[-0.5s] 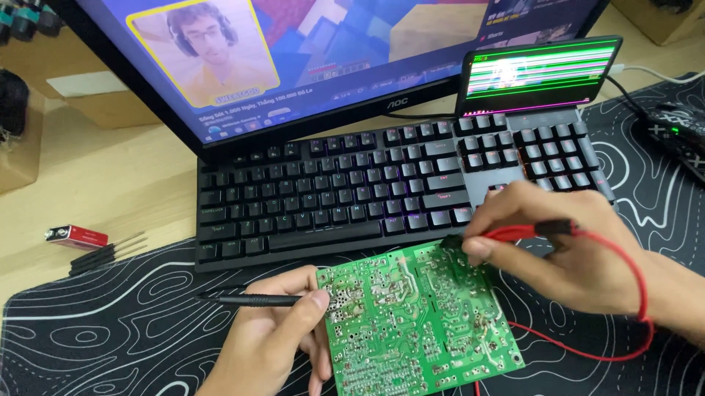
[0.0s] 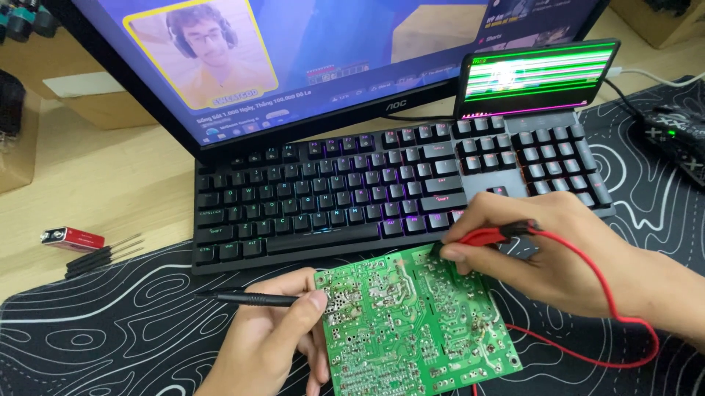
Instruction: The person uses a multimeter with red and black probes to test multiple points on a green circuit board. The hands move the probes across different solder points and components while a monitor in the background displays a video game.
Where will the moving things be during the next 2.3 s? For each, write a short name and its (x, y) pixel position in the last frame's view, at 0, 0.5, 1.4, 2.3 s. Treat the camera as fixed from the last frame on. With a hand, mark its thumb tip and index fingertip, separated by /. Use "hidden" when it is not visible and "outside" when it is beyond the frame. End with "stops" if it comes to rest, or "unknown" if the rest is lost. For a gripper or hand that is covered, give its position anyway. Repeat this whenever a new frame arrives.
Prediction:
red multimeter probe with red lead: (488, 235) (466, 257) (501, 236) (539, 201)
right hand: (452, 259)/(452, 254) (434, 280)/(424, 267) (456, 261)/(461, 262) (496, 206)/(521, 249)

